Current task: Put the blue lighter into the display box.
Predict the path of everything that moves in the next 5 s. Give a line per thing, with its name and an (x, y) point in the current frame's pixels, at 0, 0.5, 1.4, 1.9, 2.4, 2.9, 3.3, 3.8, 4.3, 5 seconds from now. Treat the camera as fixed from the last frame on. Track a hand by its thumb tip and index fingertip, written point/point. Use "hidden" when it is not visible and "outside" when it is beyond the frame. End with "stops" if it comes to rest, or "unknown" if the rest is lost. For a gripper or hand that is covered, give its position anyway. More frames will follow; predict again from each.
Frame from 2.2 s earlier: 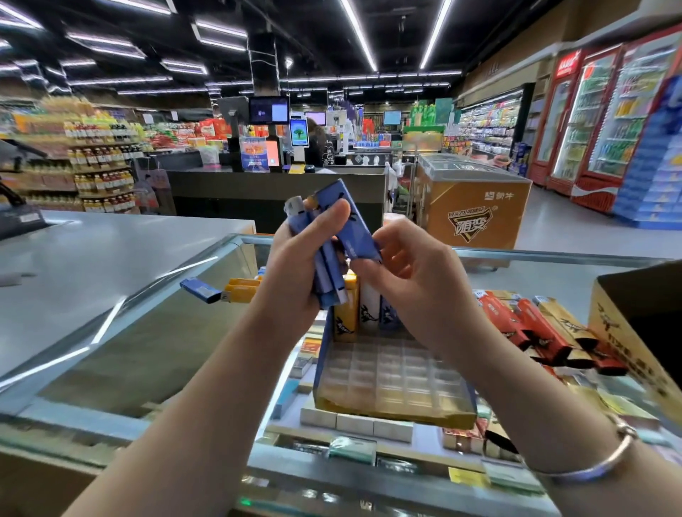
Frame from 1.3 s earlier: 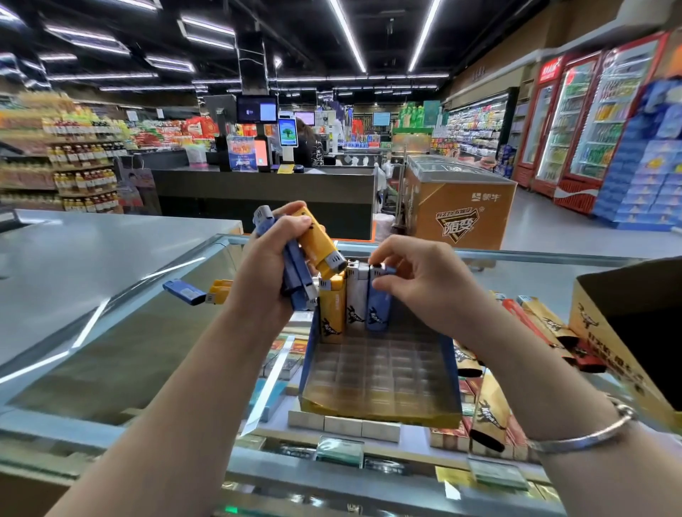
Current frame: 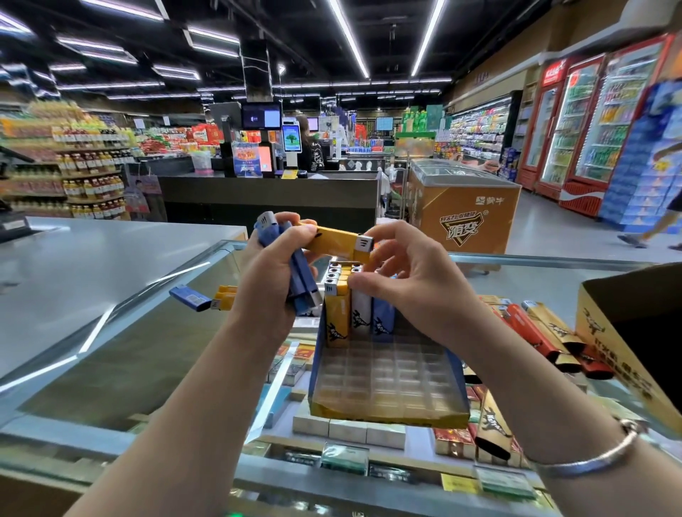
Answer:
yellow lighter: (339, 244) (389, 249) (333, 318) stops
blue lighter: (303, 271) (292, 266) (287, 269) (295, 260) (381, 207) (384, 295) (383, 304) (379, 312) (383, 317) (383, 317)
blue lighter: (285, 259) (276, 267) (275, 275) (277, 257) (298, 266) (322, 253) (326, 257) (322, 250) (324, 247) (358, 247)
blue lighter: (298, 298) (289, 295) (292, 303) hidden hidden hidden hidden hidden (302, 242) (323, 251)
left hand: (310, 228)/(300, 221) (275, 203)/(286, 223) (271, 223)/(283, 233) (272, 196)/(288, 221) (305, 206)/(318, 226) (344, 240)/(336, 267) (354, 254)/(339, 271) (337, 248)/(339, 265) (334, 217)/(349, 214) (368, 245)/(368, 237)
right hand: (345, 276)/(356, 246) (409, 219)/(403, 206) (336, 307)/(314, 277) (298, 311)/(313, 284) (419, 208)/(413, 206) (378, 264)/(369, 249) (378, 277)/(371, 267) (373, 281)/(368, 277) (374, 246)/(374, 244) (352, 280)/(351, 248)

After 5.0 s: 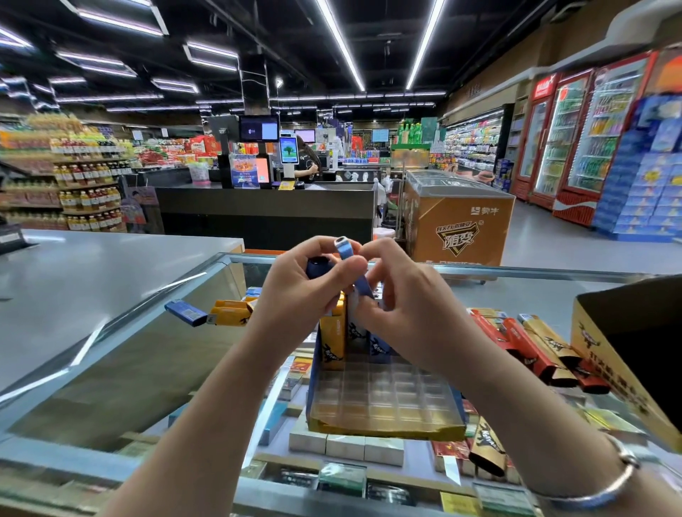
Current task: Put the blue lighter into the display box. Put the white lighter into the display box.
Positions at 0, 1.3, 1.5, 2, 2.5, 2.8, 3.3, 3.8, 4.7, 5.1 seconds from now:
blue lighter: (354, 268) (386, 332) (389, 331) (387, 338) (386, 343) (386, 343) (386, 343) hidden hidden hidden
blue lighter: (320, 268) hidden hidden hidden (307, 273) (350, 247) (404, 273) (387, 343) stops
left hand: (365, 262)/(364, 253) (338, 280)/(337, 264) (339, 280)/(336, 264) (333, 268)/(330, 260) (272, 221)/(289, 232) (318, 228)/(328, 242) (372, 340)/(353, 248) (363, 341)/(364, 271) (293, 283)/(293, 252) (301, 298)/(280, 282)
right hand: (348, 295)/(348, 264) (369, 307)/(362, 297) (373, 304)/(368, 294) (361, 307)/(367, 308) (319, 314)/(324, 278) (362, 262)/(355, 250) (411, 253)/(426, 235) (366, 322)/(367, 307) (401, 280)/(405, 275) (387, 291)/(387, 293)

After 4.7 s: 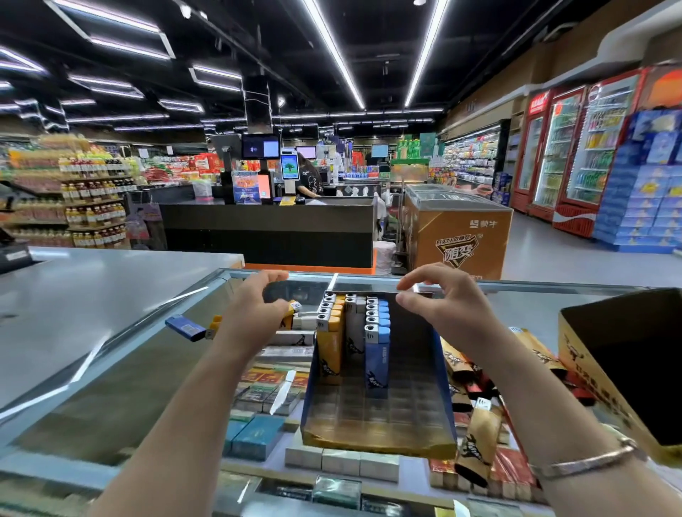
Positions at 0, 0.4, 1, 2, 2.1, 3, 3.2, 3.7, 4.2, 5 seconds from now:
white lighter: hidden hidden hidden hidden hidden (295, 292) (314, 282) (331, 277) (382, 273) (352, 335)
white lighter: hidden hidden hidden hidden hidden (274, 294) (287, 289) (298, 290) (292, 306) (299, 318)
yellow lighter: hidden hidden hidden hidden hidden (273, 243) (278, 237) (285, 240) (287, 267) (303, 278)
left hand: (288, 299)/(288, 269) (298, 313)/(277, 297) (315, 372)/(326, 331) (304, 381)/(310, 333) (309, 379)/(308, 335) (304, 279)/(300, 249) (311, 267)/(310, 239) (325, 267)/(321, 248) (322, 288)/(312, 273) (334, 302)/(325, 289)
right hand: (391, 295)/(393, 290) (377, 306)/(377, 308) (377, 303)/(375, 308) (377, 303)/(375, 308) (378, 303)/(376, 308) (379, 304)/(374, 307) (356, 295)/(354, 296) (328, 316)/(317, 297) (391, 252)/(391, 251) (344, 306)/(339, 300)

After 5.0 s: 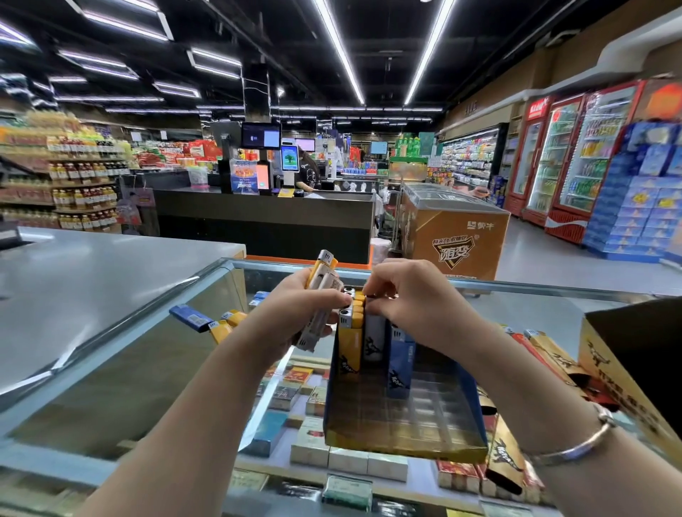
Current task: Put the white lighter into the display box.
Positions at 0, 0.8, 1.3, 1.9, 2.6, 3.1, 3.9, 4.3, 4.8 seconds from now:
white lighter: (318, 312) (322, 292) (379, 295) (353, 266) (393, 278) (377, 333) (379, 350) stops
white lighter: hidden (315, 265) (361, 281) (324, 280) (326, 282) (333, 286) (325, 295) (319, 292) (366, 271)
yellow lighter: (321, 271) (312, 241) (361, 258) (321, 236) (321, 266) (330, 271) (322, 251) (306, 244) (311, 258)
left hand: (354, 297)/(343, 284) (358, 274)/(339, 250) (406, 312)/(393, 260) (360, 261)/(349, 251) (352, 281)/(342, 283) (360, 291)/(348, 289) (349, 251)/(345, 268) (322, 232)/(346, 265) (324, 239)/(328, 251)
right hand: (365, 302)/(360, 295) (374, 281)/(366, 263) (365, 281)/(379, 285) (378, 300)/(364, 271) (397, 261)/(397, 239) (377, 298)/(366, 287) (358, 301)/(350, 279) (338, 345)/(308, 294) (356, 282)/(358, 278)

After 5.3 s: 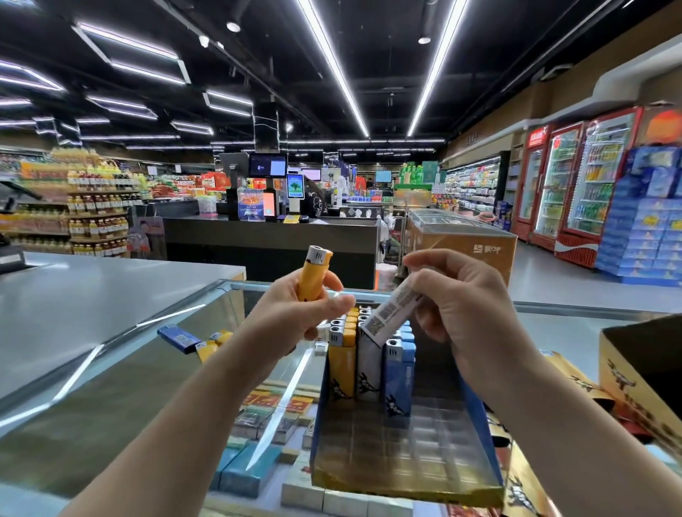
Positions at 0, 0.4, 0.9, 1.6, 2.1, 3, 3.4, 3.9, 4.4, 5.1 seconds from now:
white lighter: (394, 310) (386, 294) (397, 283) (369, 361) (369, 372) (368, 382) stops
yellow lighter: (312, 277) (348, 292) (318, 274) (325, 295) (321, 289) (376, 275) (353, 352) (345, 371) (344, 370) (342, 379)
left hand: (360, 302)/(347, 294) (385, 309)/(383, 298) (342, 277)/(349, 282) (343, 301)/(336, 324) (342, 292)/(341, 315) (369, 352)/(359, 249) (337, 401)/(358, 311) (334, 397)/(352, 306) stops
right hand: (404, 279)/(399, 267) (397, 275)/(410, 276) (405, 254)/(411, 252) (346, 333)/(353, 305) (354, 335)/(347, 334) (392, 255)/(398, 256) (345, 317)/(351, 311) (336, 335)/(347, 327) (332, 332)/(344, 331) (335, 355)/(345, 340)

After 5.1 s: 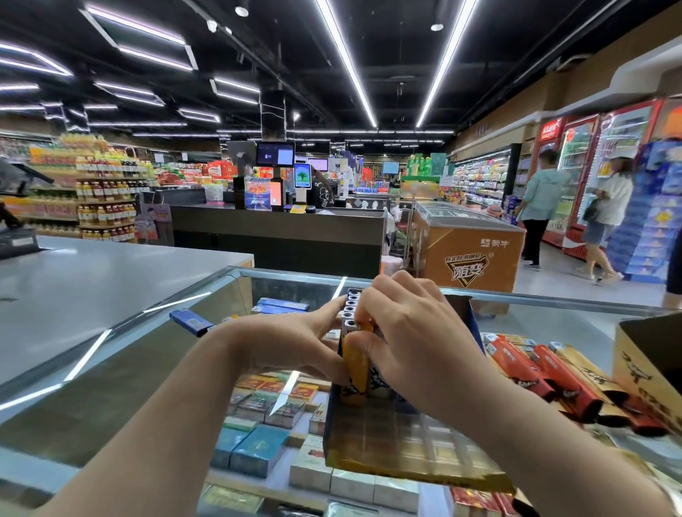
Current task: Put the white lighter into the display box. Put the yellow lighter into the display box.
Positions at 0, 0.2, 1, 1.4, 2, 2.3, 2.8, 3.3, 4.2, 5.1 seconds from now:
bunch of yellow lighters: (235, 326) (235, 326) (235, 326) (235, 326) (306, 334) (299, 343) (272, 347) (276, 320) (241, 289) (268, 332)
blue lighter: (192, 322) (192, 322) (192, 322) (192, 322) (192, 322) (192, 322) (192, 322) (192, 322) hidden (251, 361)
left hand: (351, 382)/(362, 293) (351, 385)/(365, 296) (353, 355)/(371, 295) (275, 307)/(259, 274) (294, 318)/(270, 314) (300, 331)/(294, 334) (280, 347)/(257, 306) (261, 337)/(258, 311) (218, 314)/(218, 317) (266, 351)/(269, 331)
right hand: (349, 340)/(359, 326) (345, 334)/(353, 323) (393, 311)/(384, 303) (404, 302)/(400, 307) (403, 299)/(396, 300) stops

